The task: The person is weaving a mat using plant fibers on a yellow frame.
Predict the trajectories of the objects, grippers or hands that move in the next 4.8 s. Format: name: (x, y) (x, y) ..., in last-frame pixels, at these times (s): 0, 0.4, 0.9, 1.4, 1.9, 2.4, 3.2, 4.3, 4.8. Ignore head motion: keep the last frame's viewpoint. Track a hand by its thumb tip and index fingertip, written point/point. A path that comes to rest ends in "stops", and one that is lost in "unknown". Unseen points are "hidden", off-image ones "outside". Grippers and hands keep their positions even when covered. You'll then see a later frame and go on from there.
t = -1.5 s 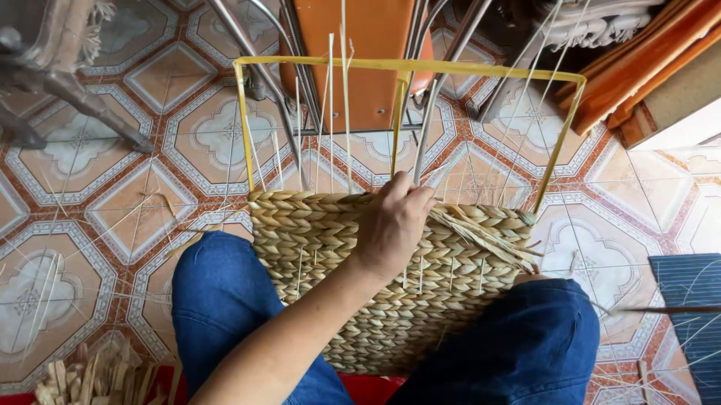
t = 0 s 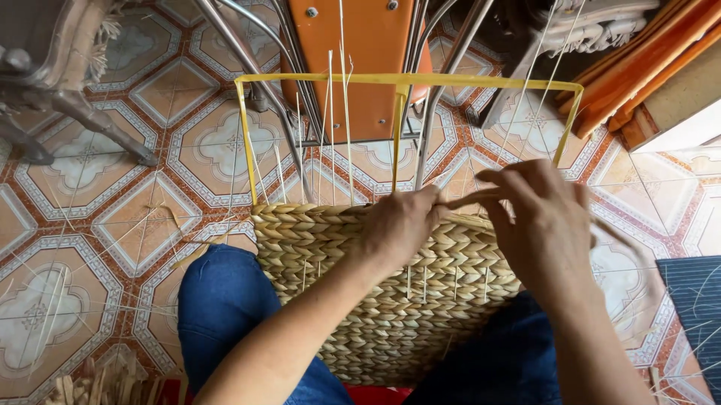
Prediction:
woven mat on yellow frame: (389, 264) (386, 266) (381, 266) (384, 224) (415, 228) (393, 223) (336, 236) (335, 247) (355, 279)
dried plant fiber strand: (507, 197) (501, 196) (476, 221) (493, 194) (511, 205) (449, 202) (380, 226) (459, 178) (466, 241)
thin pale stick: hidden hidden hidden hidden hidden hidden (560, 352) (663, 308) (480, 271)
left hand: (446, 210)/(443, 211) (428, 209)/(433, 196) (442, 213)/(450, 212) (457, 180)/(458, 164) (458, 181)/(456, 173) (410, 163)/(402, 160) (334, 174)/(331, 173) (393, 182)/(390, 152) (390, 233)/(408, 198)
right hand: (475, 213)/(476, 194) (452, 214)/(449, 201) (483, 223)/(500, 217) (503, 206)/(515, 202) (569, 352)/(563, 353) outside (516, 369)/(518, 381) (663, 319)/(650, 310) (573, 265)/(558, 262)

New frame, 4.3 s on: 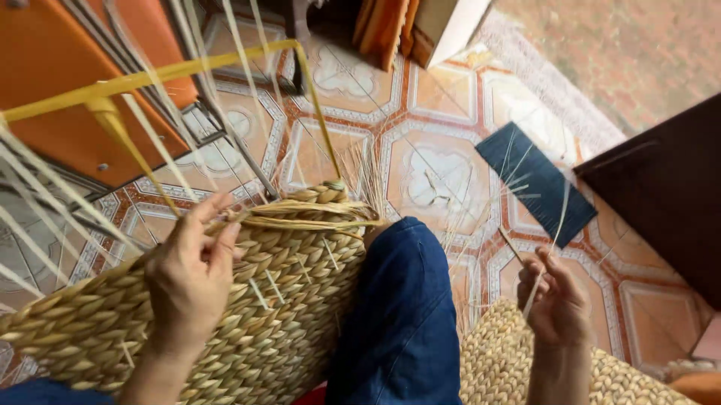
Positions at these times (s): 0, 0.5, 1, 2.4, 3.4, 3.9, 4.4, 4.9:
woven mat on yellow frame: (214, 304) (335, 282) stops
dried plant fiber strand: (304, 209) (411, 233) stops
thin pale stick: (550, 250) (354, 284) (282, 285) (241, 283) (255, 273) (224, 271) (194, 307) (190, 299)
dark scissors: hidden hidden hidden hidden hidden (619, 217) (495, 315) (567, 308)
left hand: (243, 229)/(230, 202) (204, 315)/(218, 273) (191, 285)/(228, 245) (45, 261)/(86, 263) (83, 229)/(124, 229) outside/(40, 282) outside/(34, 325) outside/(32, 316)
right hand: (550, 260)/(541, 254) (454, 244)/(442, 242) (318, 334)/(307, 326) (464, 165)/(455, 152) (403, 200)/(399, 184) (601, 252)/(616, 208) (486, 369)/(496, 298) (551, 310)/(544, 260)

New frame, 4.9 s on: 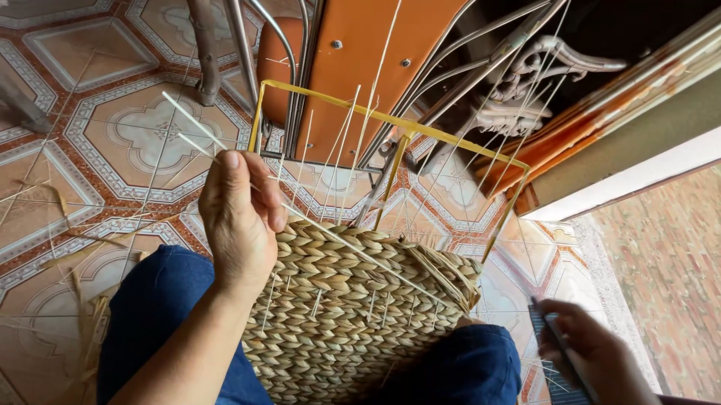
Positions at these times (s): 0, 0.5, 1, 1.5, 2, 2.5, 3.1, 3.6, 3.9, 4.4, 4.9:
woven mat on yellow frame: (355, 287) (355, 287) (355, 287) (355, 287) (355, 287) (355, 275) (350, 275) (350, 275) (345, 273) (348, 278) (351, 278)
dried plant fiber strand: (442, 268) (442, 268) (442, 268) (442, 268) (442, 268) (442, 268) (452, 260) (450, 260) (452, 260) (456, 262) (449, 260)
thin pale stick: (321, 230) (317, 276) (327, 244) (345, 263) (386, 306) (300, 347) (278, 378) (414, 287) (515, 220) (488, 192) (475, 173)
thin pale stick: hidden (335, 263) (340, 215) (360, 251) (390, 274) (576, 224) (501, 167) (470, 172) hidden hidden hidden
left hand: (227, 156)/(262, 176) (283, 161)/(304, 188) (320, 163)/(343, 186) (333, 168)/(352, 188) (381, 198)/(399, 219) (424, 243)/(428, 242) (419, 265)/(428, 260) (430, 231)/(427, 223) (420, 256)/(427, 252) (418, 261)/(430, 258) (427, 227)/(421, 227)
right hand: (550, 341)/(547, 307) (444, 273)/(443, 258) (353, 271)/(351, 262) (468, 225)/(457, 223) (399, 321)/(395, 309) (535, 244)/(530, 240) (486, 200)/(479, 199) (459, 196)/(454, 194) (517, 193)/(512, 194) (462, 196)/(457, 196) (462, 212)/(457, 208)

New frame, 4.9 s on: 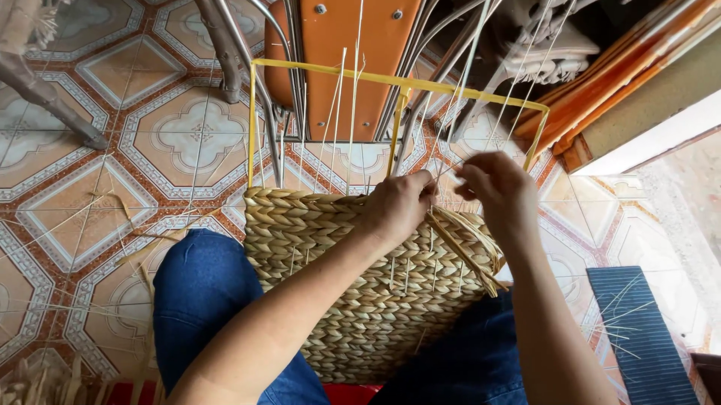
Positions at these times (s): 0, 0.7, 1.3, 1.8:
woven mat on yellow frame: (372, 256) (367, 262) (359, 264) (359, 265)
dried plant fiber strand: (467, 231) (462, 211) (473, 189) (491, 206)
thin pale stick: (456, 124) (471, 98) stops
left hand: (435, 196)/(430, 196) (450, 214)/(442, 213) (429, 213)/(429, 203) (436, 209)/(434, 209)
right hand: (467, 174)/(463, 171) (477, 208)/(475, 201) (483, 192)/(473, 191) (526, 228)/(511, 219)

